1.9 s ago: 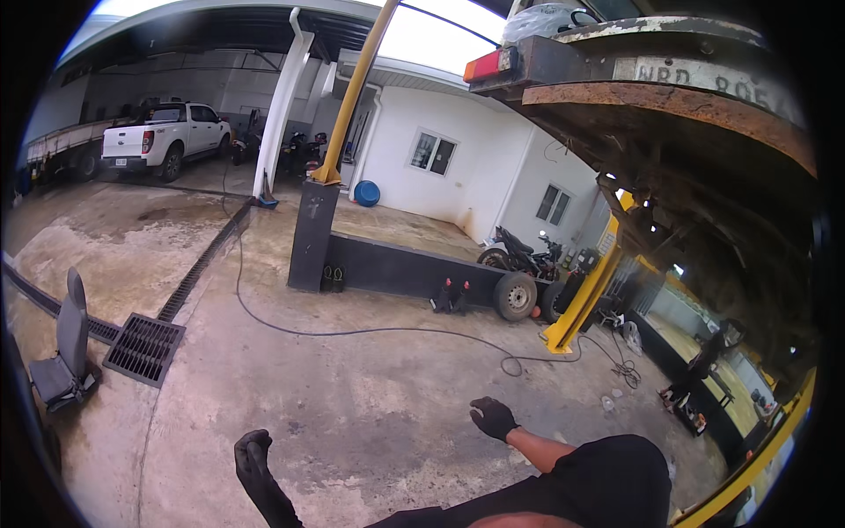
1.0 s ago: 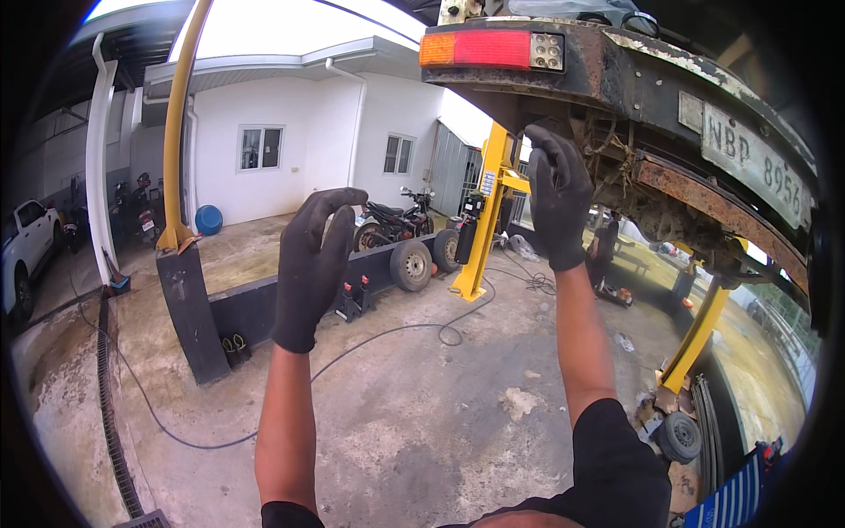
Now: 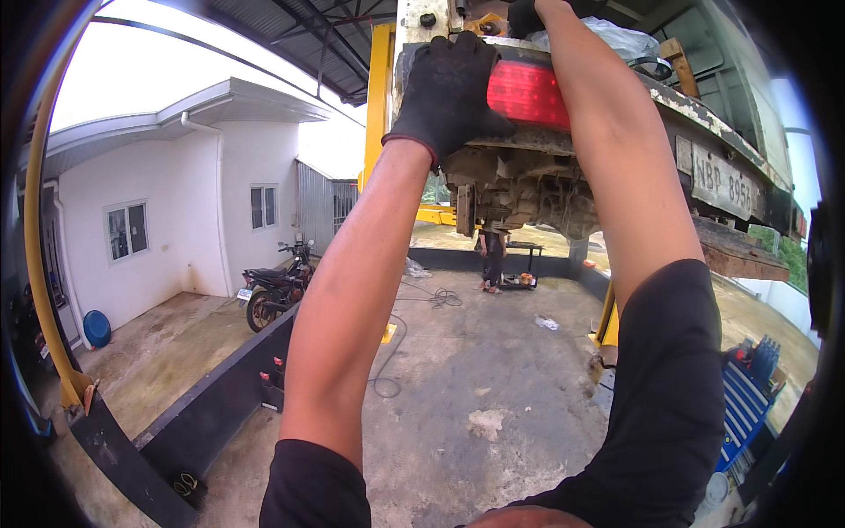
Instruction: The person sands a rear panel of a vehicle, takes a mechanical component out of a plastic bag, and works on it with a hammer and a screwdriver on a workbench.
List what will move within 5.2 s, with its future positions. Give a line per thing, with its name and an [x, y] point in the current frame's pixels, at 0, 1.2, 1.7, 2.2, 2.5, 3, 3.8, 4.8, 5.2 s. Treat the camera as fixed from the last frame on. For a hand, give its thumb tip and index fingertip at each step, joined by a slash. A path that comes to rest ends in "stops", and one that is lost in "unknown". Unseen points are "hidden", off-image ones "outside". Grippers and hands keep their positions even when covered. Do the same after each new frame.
metal ball joint arm in orange plastic bag: [486, 25] [503, 20] [514, 13] [526, 6] [514, 20] [513, 19] hidden hidden outside
left hand: [503, 119]/[491, 58] [523, 112]/[511, 71] [536, 98]/[526, 69] [526, 87]/[522, 67] [513, 95]/[506, 69] [523, 105]/[513, 69] [522, 112]/[505, 64] unknown
right hand: [499, 6]/[493, 5] [510, 17]/[497, 7] [505, 9]/[503, 4] outside [535, 40]/[544, 34] [533, 29]/[540, 22] outside unknown

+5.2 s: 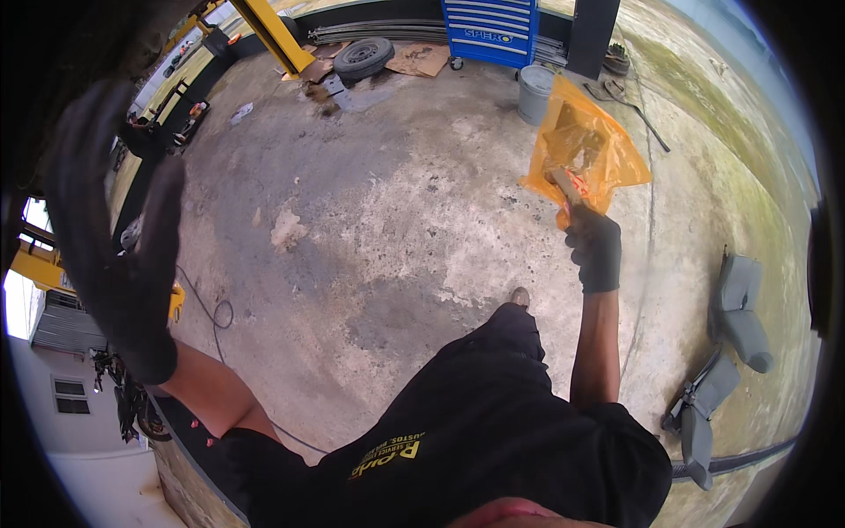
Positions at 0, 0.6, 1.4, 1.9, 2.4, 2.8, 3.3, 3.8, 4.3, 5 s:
metal ball joint arm in orange plastic bag: [582, 149] [490, 137] [429, 54] [379, 33] [356, 23] [346, 25] [324, 38] [271, 65] [248, 69] [220, 66]
left hand: [178, 157]/[125, 91] [488, 133]/[480, 109] [422, 51]/[419, 57] [381, 31]/[379, 34] [360, 25]/[356, 27] [348, 27]/[344, 30] [323, 37]/[321, 43] [268, 65]/[268, 71] [241, 70]/[244, 73] [215, 69]/[217, 68]
right hand: [578, 207]/[574, 216] [516, 153]/[514, 163] [449, 17]/[442, 23] [379, 31]/[369, 34] [353, 18]/[350, 21] [345, 23]/[339, 23] [321, 39]/[316, 39] [271, 67]/[269, 68] [250, 70]/[251, 73] [225, 63]/[227, 63]

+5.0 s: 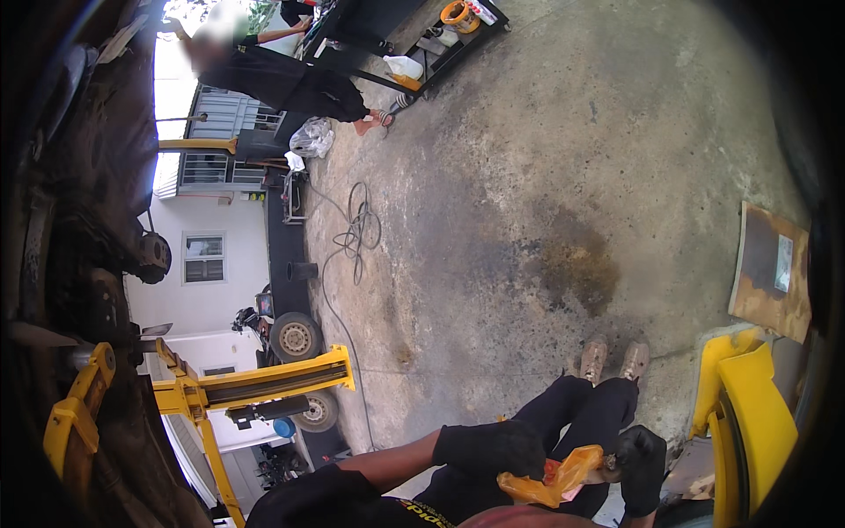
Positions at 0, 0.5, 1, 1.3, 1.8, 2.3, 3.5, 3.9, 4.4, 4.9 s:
metal ball joint arm in orange plastic bag: [561, 477] [600, 45] outside outside outside outside outside outside outside outside
left hand: [519, 479]/[537, 478] [554, 59]/[582, 62] outside outside outside outside outside outside outside outside
right hand: [620, 444]/[621, 455] [637, 11]/[649, 35] outside outside outside outside outside outside outside outside

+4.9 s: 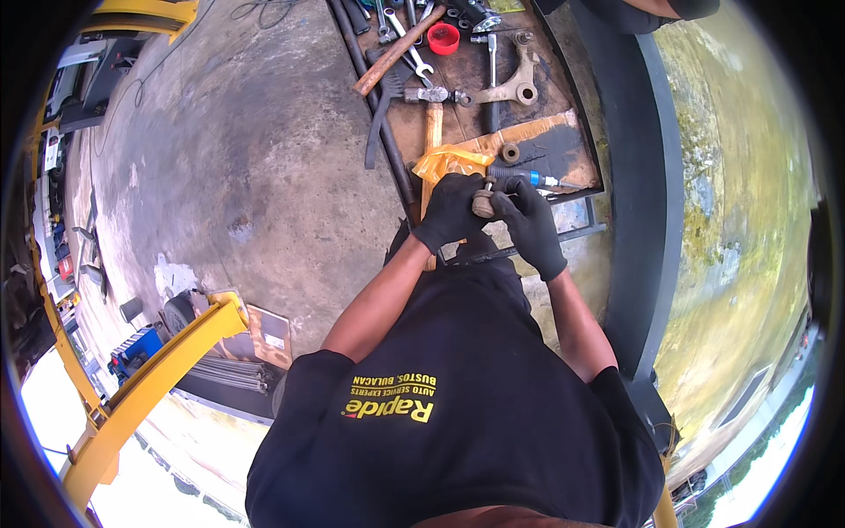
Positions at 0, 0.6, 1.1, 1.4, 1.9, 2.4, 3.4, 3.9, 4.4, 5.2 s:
metal ball joint arm in orange plastic bag: [456, 166] [451, 164] [459, 176] [462, 181] [458, 178] [457, 175] [468, 183] [462, 180] [458, 175] [447, 183]
black metal bell crank assembly: [473, 13] [473, 13] [473, 13] [473, 13] [466, 16] [465, 38] stops
left hand: [493, 215]/[486, 192] [482, 216]/[481, 197] [480, 219]/[485, 210] [482, 229]/[490, 215] [495, 228]/[510, 204] [495, 222]/[499, 212] [503, 225]/[501, 217] [492, 234]/[506, 212] [497, 220]/[504, 202] [477, 230]/[483, 223]
right hand: [495, 195]/[493, 195] [466, 205]/[463, 188] [430, 67]/[434, 64] [412, 27]/[413, 22] outside/[471, 2] [482, 1]/outside [464, 1]/outside [363, 97]/[359, 85] [479, 97]/[485, 99] outside

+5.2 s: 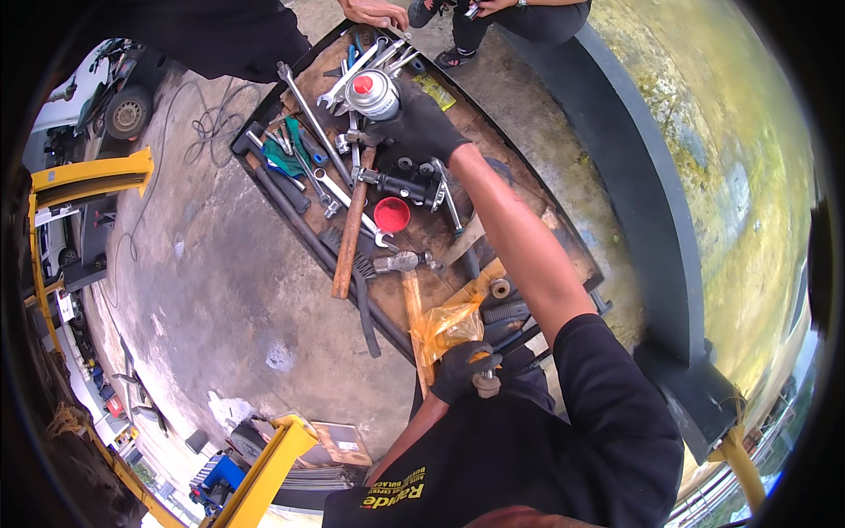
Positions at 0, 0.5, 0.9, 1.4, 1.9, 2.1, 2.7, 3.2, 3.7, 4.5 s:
metal ball joint arm in orange plastic bag: [452, 330] [454, 328] [453, 323] [427, 300] [423, 301] [428, 295] [430, 301] [428, 299] [416, 303] [441, 343]
blue-handled screwdriver: hidden hidden hidden [560, 335] [527, 376] [524, 369] [527, 362] [531, 366] [523, 372] [521, 366]
left hand: [492, 365]/[496, 357] [493, 359]/[497, 351] [494, 356]/[492, 340] [477, 340]/[468, 328] [474, 329]/[467, 321] [477, 328]/[472, 318] [482, 330]/[477, 319] [477, 328]/[473, 316] [458, 323]/[464, 298] [464, 328]/[463, 319]
right hand: [379, 125]/[382, 83] [411, 64]/[419, 61] [505, 103]/[513, 96] [562, 356]/[563, 341] [533, 400]/[530, 383] [532, 399]/[526, 382] [533, 390]/[525, 372] [543, 389]/[532, 373] [540, 401]/[526, 383] [529, 396]/[524, 374]

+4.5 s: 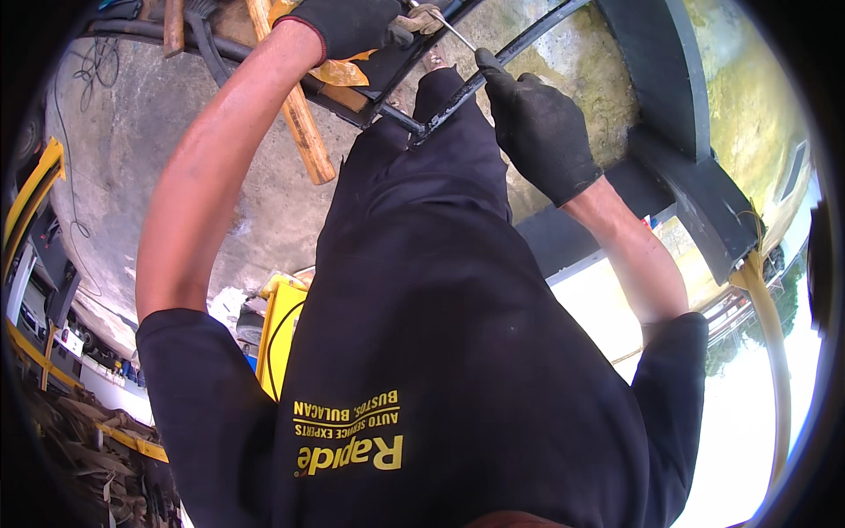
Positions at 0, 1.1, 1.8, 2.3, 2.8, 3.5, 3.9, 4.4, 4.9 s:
metal ball joint arm in orange plastic bag: [343, 63] [343, 39] [306, 37] [524, 275] [593, 272] [599, 281] [601, 270] [599, 275] hidden
blue-handled screwdriver: [477, 53] [466, 48] outside [529, 47] stops
left hand: [371, 31]/[367, 23] [375, 33]/[369, 21] [383, 51]/[377, 14] [422, 133]/[410, 81] [480, 112]/[485, 79] [532, 196]/[524, 179] [559, 224]/[552, 206] [492, 223]/[476, 205] [342, 222]/[338, 208]
right hand: [506, 97]/[484, 58] [475, 82]/[465, 67] [530, 18]/outside [501, 73]/[403, 55] [574, 237]/[574, 226] [585, 268]/[585, 272] [586, 260]/[581, 265] [590, 225]/[587, 222] [625, 137]/[624, 129]

